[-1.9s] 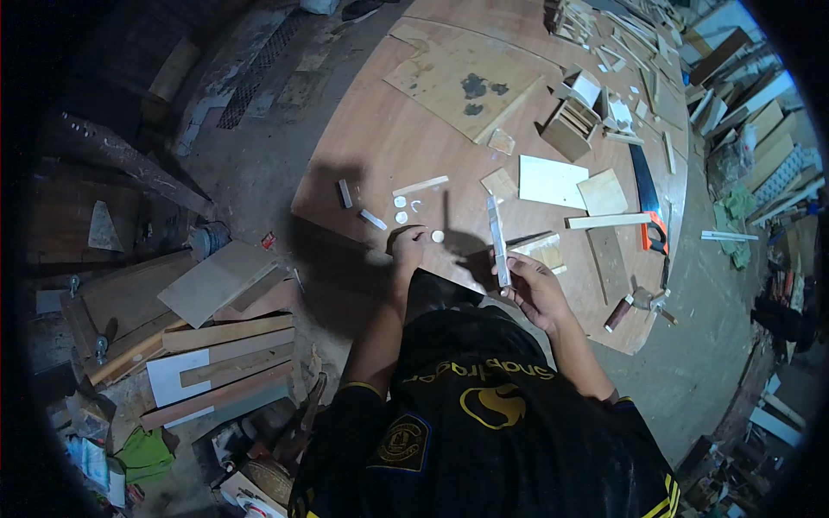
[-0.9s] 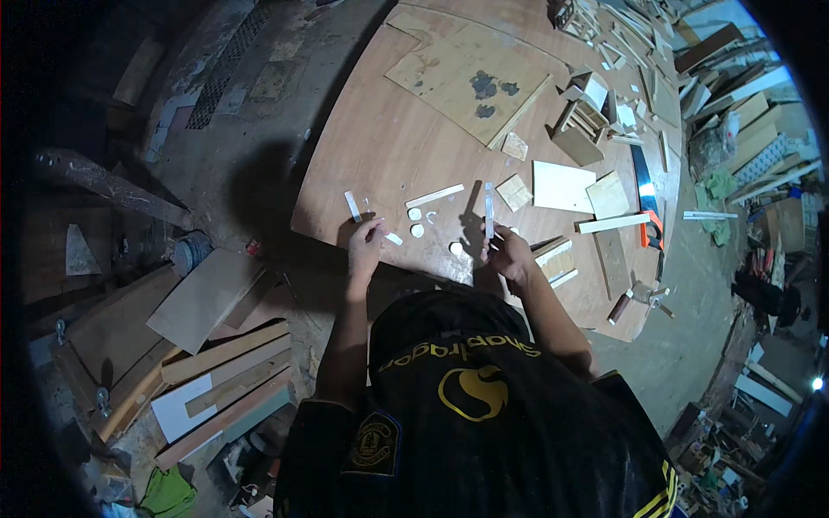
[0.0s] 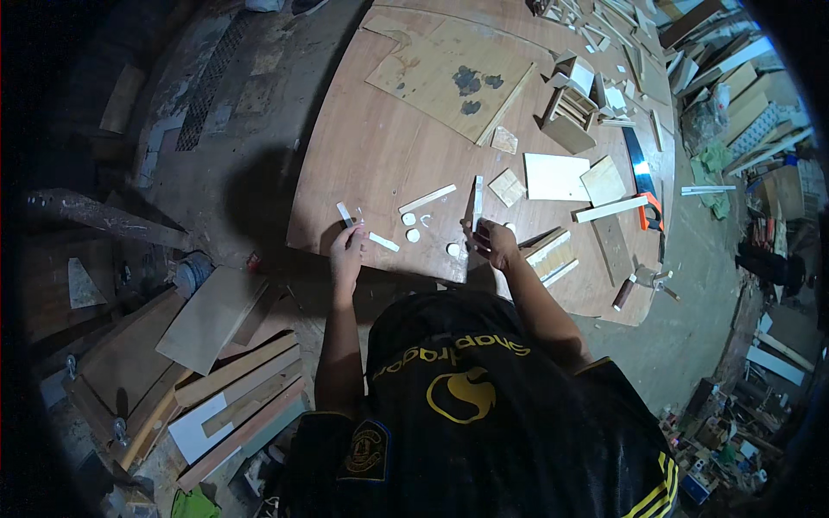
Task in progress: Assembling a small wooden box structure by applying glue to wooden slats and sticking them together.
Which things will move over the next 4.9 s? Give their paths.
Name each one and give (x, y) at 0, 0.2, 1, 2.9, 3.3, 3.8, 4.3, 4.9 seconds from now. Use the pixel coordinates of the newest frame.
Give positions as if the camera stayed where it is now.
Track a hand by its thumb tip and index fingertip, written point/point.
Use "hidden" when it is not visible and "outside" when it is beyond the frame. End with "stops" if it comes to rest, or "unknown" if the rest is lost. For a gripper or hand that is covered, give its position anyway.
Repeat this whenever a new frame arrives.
long wooden slat with glue on one face: (477, 207) (477, 207) (467, 197) (458, 211) (537, 211) (523, 223) (527, 242) (558, 202)
short wooden glue-spreading stick: (383, 241) (383, 241) (383, 241) (466, 258) (467, 265) (530, 260) (510, 249) (493, 267)
left hand: (360, 231)/(364, 226) (353, 234)/(357, 230) (372, 251)/(372, 233) (461, 279)/(458, 273) (463, 288)/(447, 286) (522, 279)/(534, 267) (501, 273)/(503, 266) (489, 292)/(475, 285)
right hand: (481, 220)/(470, 222) (479, 223)/(469, 225) (493, 220)/(481, 226) (498, 291)/(510, 262) (578, 268)/(556, 252) (558, 280)/(563, 255) (565, 274)/(566, 253) (594, 254)/(571, 236)

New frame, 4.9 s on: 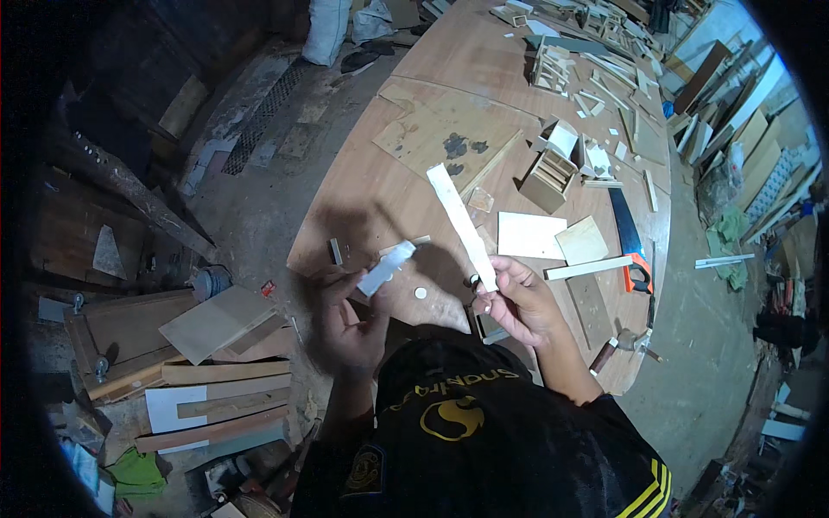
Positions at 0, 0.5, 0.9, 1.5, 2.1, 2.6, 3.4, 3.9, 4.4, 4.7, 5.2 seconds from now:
long wooden slat with glue on one face: (464, 227) (434, 223) (483, 242) (490, 274) (489, 284) (492, 283) (525, 269) (522, 205) (536, 244) (567, 294) (547, 305)
short wooden glue-spreading stick: (386, 268) (441, 284) (387, 264) (403, 287) (412, 294) (412, 295) (403, 293) (404, 288) (416, 296) (443, 312) (456, 328)
left hand: (380, 287)/(359, 272) (430, 301)/(428, 284) (374, 278)/(360, 262) (401, 296)/(399, 266) (408, 303)/(410, 269) (415, 304)/(418, 267) (404, 300)/(394, 257) (399, 297)/(390, 266) (400, 295)/(406, 268) (417, 302)/(440, 281) (438, 314)/(465, 302)
right hand: (502, 276)/(480, 260) (473, 286)/(474, 254) (506, 286)/(505, 262) (550, 282)/(548, 260) (549, 289)/(549, 267) (551, 288)/(553, 266) (563, 266)/(554, 249) (532, 257)/(505, 248) (510, 294)/(486, 279) (492, 307)/(491, 278) (466, 322)/(471, 294)

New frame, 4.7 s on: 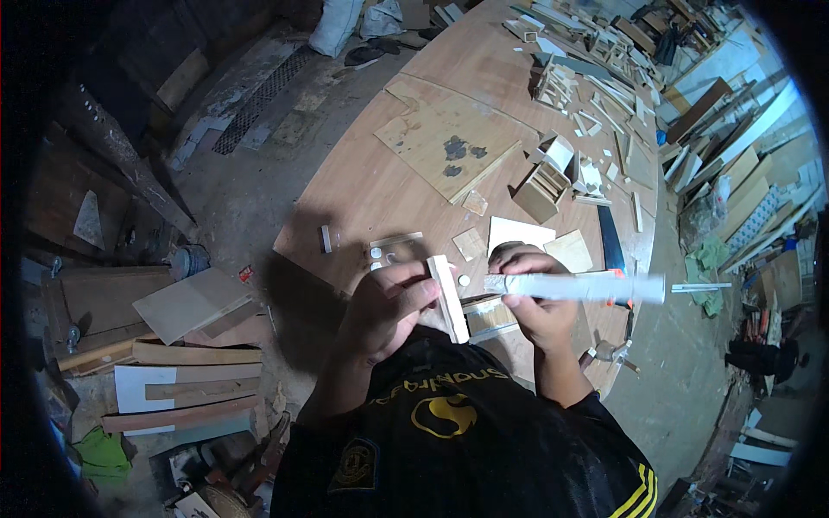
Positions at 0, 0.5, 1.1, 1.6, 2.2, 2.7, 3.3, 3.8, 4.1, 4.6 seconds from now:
long wooden slat with glue on one face: (574, 287) (554, 296) (555, 309) (551, 281) (548, 281) (538, 287) (534, 271) (506, 203) (563, 236) (555, 343)
short wooden glue-spreading stick: (449, 299) (462, 316) (462, 318) (458, 315) (450, 305) (446, 311) (439, 311) (372, 257) (373, 251) hidden
left hand: (427, 286)/(448, 270) (447, 300)/(471, 292) (449, 300)/(470, 301) (446, 297)/(468, 293) (436, 291)/(459, 279) (432, 294)/(441, 282) (428, 296)/(436, 282) (362, 248)/(368, 240) (370, 244)/(368, 243) (364, 269)/(363, 263)
right hand: (501, 296)/(503, 268) (476, 308)/(482, 282) (481, 310)/(485, 289) (476, 297)/(484, 256) (479, 305)/(477, 276) (466, 302)/(479, 256) (466, 279)/(466, 255) (511, 235)/(481, 224) (508, 266)/(509, 255) (518, 363)/(524, 355)

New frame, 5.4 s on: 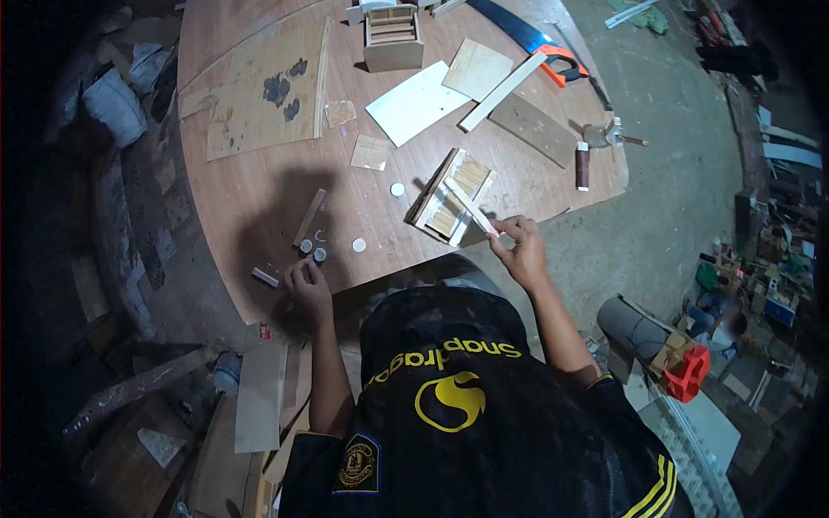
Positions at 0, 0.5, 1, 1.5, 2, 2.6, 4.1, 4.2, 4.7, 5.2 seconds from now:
long wooden slat with glue on one face: (471, 207) (479, 204) (468, 217) (453, 209) (448, 210) (444, 217) stops
left hand: (312, 263)/(308, 262) (380, 211)/(378, 203) (421, 201)/(420, 189) (419, 203)/(417, 191) (414, 204)/(411, 191) (410, 212)/(405, 197) (410, 210)/(406, 195) stops
right hand: (492, 238)/(493, 224) (498, 228)/(499, 211) (490, 232)/(488, 212) (483, 233)/(482, 211) (480, 234)/(477, 212) (476, 241)/(472, 219) (474, 236)/(474, 217) (474, 238)/(476, 216) stops

